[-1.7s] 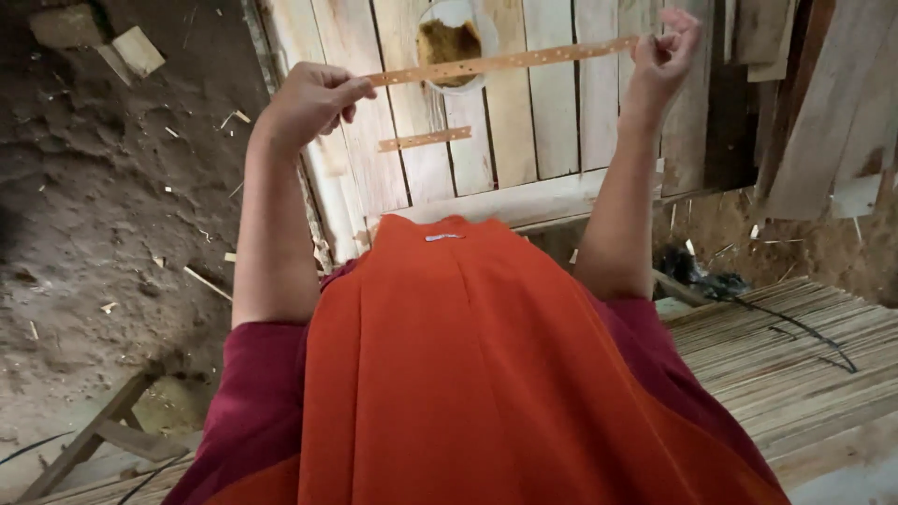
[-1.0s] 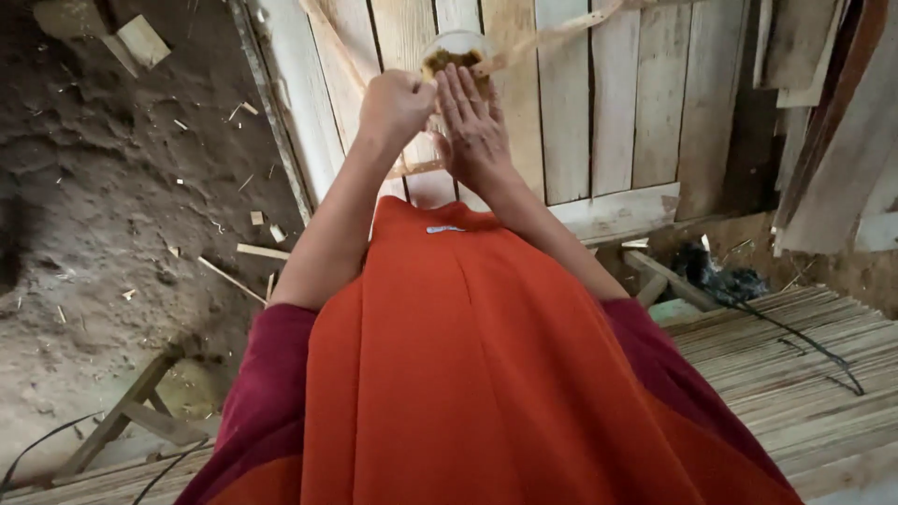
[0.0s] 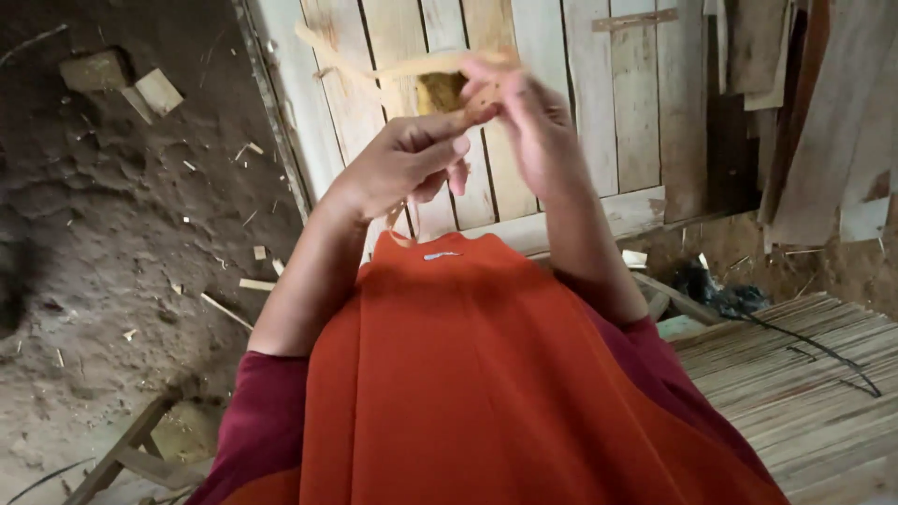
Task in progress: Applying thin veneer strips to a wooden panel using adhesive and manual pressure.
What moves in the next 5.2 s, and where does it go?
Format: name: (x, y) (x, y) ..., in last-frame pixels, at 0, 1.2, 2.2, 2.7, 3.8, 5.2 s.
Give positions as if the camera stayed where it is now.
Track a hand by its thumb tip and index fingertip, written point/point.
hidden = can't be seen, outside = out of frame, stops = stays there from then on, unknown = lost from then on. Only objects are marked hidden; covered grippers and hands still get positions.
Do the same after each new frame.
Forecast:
long perforated brown veneer tape strip: (470, 112) (465, 78) (451, 172) (476, 103) (449, 133) (457, 189)
left hand: (466, 142)/(495, 108) (417, 101)/(422, 122) (445, 188)/(449, 199) (414, 131)/(416, 162) (408, 135)/(398, 173) (435, 179)/(419, 202)
right hand: (511, 87)/(470, 68) (426, 148)/(425, 100) (461, 153)/(449, 153) (555, 70)/(570, 31) (494, 105)/(462, 71) (481, 205)/(487, 216)

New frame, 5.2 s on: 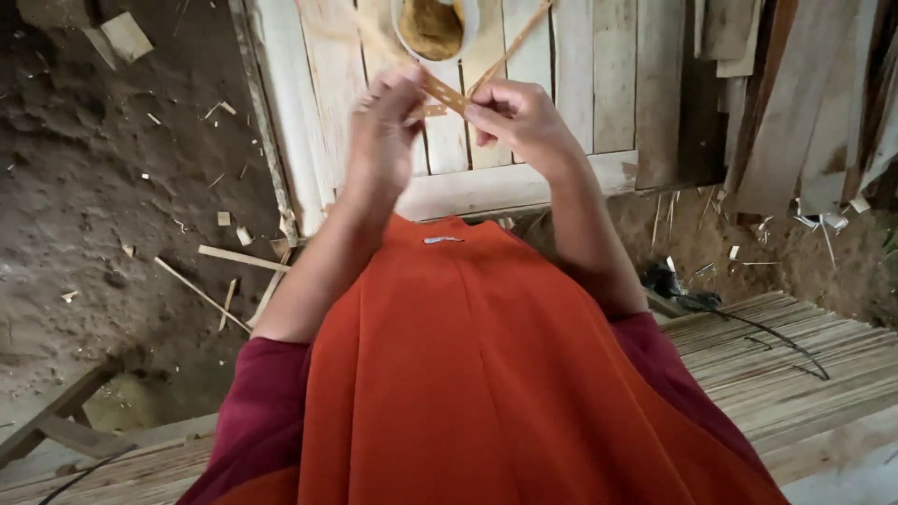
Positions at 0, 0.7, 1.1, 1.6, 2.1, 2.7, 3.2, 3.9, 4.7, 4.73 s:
long perforated brown veneer tape strip: (442, 91) (369, 101) (406, 116) (436, 129) (442, 140) (423, 137) stops
left hand: (419, 78)/(400, 101) (264, 81)/(274, 79) (277, 87)/(300, 67) (573, 139)/(564, 142) (564, 151)/(553, 159) (534, 151)/(522, 161) (525, 152)/(523, 153) (525, 152)/(522, 155) (531, 157)/(514, 162) (530, 157)/(515, 159)
right hand: (466, 113)/(471, 126) (586, 137)/(584, 142) (615, 148)/(612, 153) (629, 161)/(624, 163) (670, 155)/(668, 161) (642, 139)/(650, 151) (639, 139)/(648, 150) (649, 142)/(667, 142) (630, 89)/(656, 63) (630, 89)/(655, 64)

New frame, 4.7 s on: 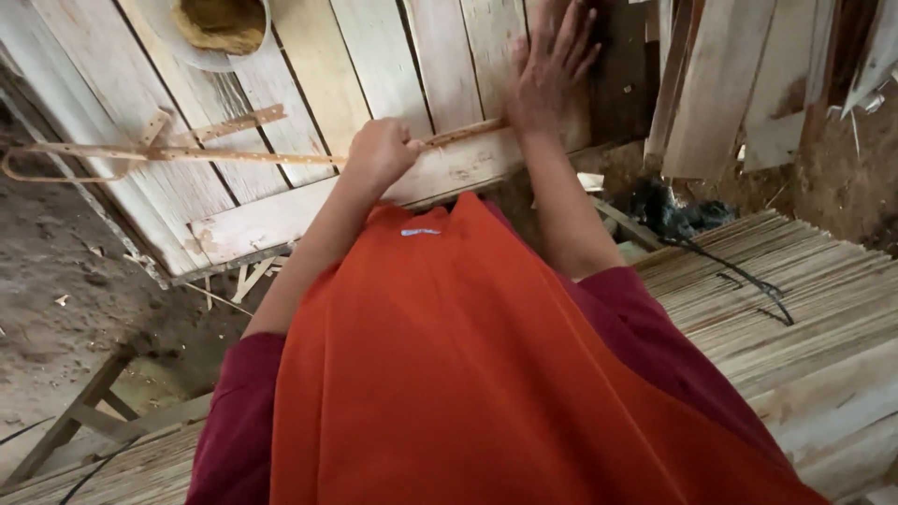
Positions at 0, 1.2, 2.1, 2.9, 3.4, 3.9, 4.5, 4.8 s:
long perforated brown veneer tape strip: (274, 159) (274, 158) (252, 175) (242, 186) (339, 169) (320, 177) (285, 182) (288, 180)
left hand: (414, 146)/(394, 154) (415, 143)/(404, 156) (348, 174)/(342, 172) (344, 175)/(324, 181) (338, 176)/(328, 172) (299, 190)/(285, 200) (247, 200)/(219, 207) (250, 202)/(233, 204)
right hand: (525, 37)/outside (450, 57)/(465, 15) (426, 61)/(441, 19) (395, 75)/(409, 35) (360, 88)/(373, 51) (358, 91)/(367, 57) (356, 84)/(360, 52) (340, 89)/(354, 57)

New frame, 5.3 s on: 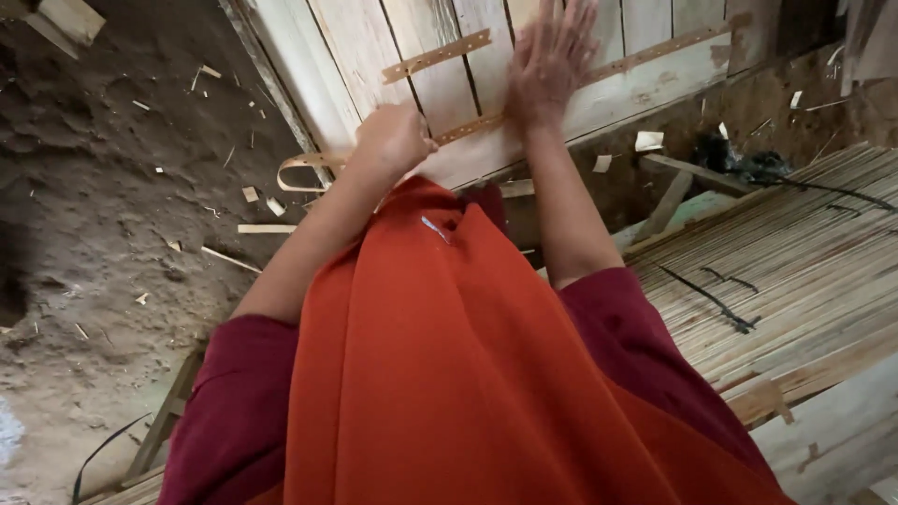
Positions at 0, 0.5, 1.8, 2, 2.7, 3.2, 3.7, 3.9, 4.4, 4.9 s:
long perforated brown veneer tape strip: (470, 128) (470, 127) (539, 101) (541, 100) (521, 100) (498, 108) (487, 113) stops
left hand: (441, 151)/(421, 154) (415, 145)/(411, 136) (369, 168)/(367, 176) (353, 185)/(347, 182) (322, 185)/(316, 201) (325, 184)/(317, 197) (329, 187)/(318, 198) (330, 184)/(303, 204) (329, 192)/(321, 207) (336, 258)/(341, 256)
right hand: (529, 30)/outside (525, 37)/(541, 9) (471, 48)/(495, 14) (471, 49)/(495, 17) (481, 56)/(501, 47) (439, 71)/(467, 54) (416, 79)/(432, 54) (392, 87)/(402, 63) (368, 99)/(394, 73) (392, 99)/(413, 80)

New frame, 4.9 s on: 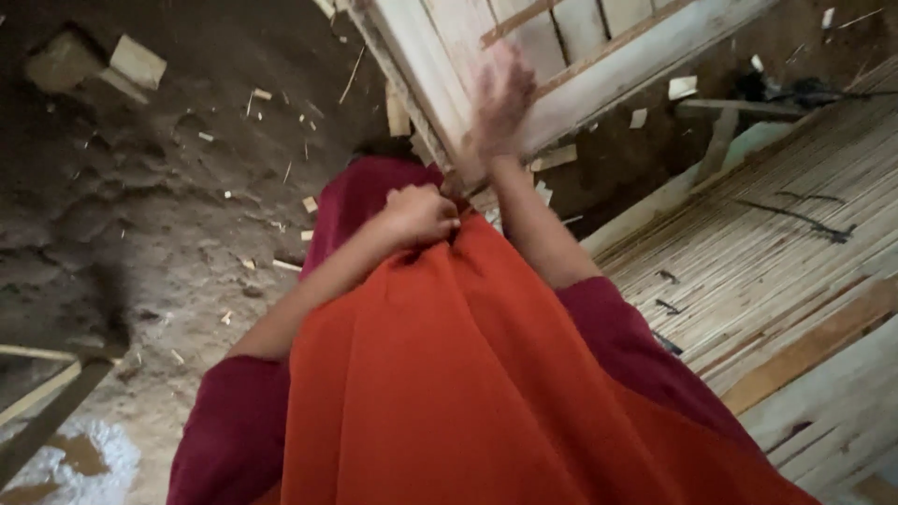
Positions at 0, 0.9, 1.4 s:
long perforated brown veneer tape strip: (582, 63) (615, 57) (615, 57)
left hand: (457, 222)/(455, 223) (479, 148)/(490, 122) (439, 109)/(414, 45)
right hand: (489, 66)/(510, 44) (550, 135)/(552, 116) (543, 113)/(544, 101)

